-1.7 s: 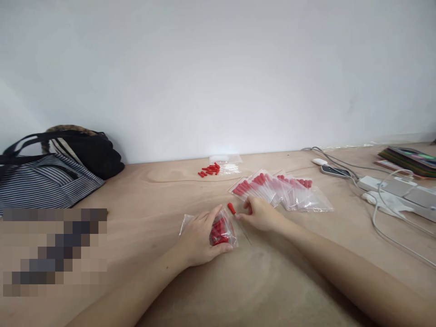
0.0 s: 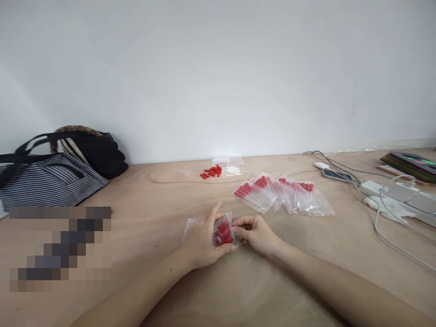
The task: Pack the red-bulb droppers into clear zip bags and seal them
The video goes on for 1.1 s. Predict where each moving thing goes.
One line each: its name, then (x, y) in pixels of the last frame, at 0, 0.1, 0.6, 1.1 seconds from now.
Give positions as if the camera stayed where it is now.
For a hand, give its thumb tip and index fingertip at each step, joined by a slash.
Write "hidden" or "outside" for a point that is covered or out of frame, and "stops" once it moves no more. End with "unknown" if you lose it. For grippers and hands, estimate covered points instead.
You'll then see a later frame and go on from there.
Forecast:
clear zip bag of red-bulb droppers: (213, 235) (213, 235) (212, 238) (221, 261)
left hand: (231, 247)/(221, 202) (232, 248)/(222, 203) (226, 239)/(219, 208) (227, 220)/(217, 221)
right hand: (229, 230)/(231, 233) (227, 231)/(228, 236) (233, 237)/(239, 233) (236, 229)/(237, 218)

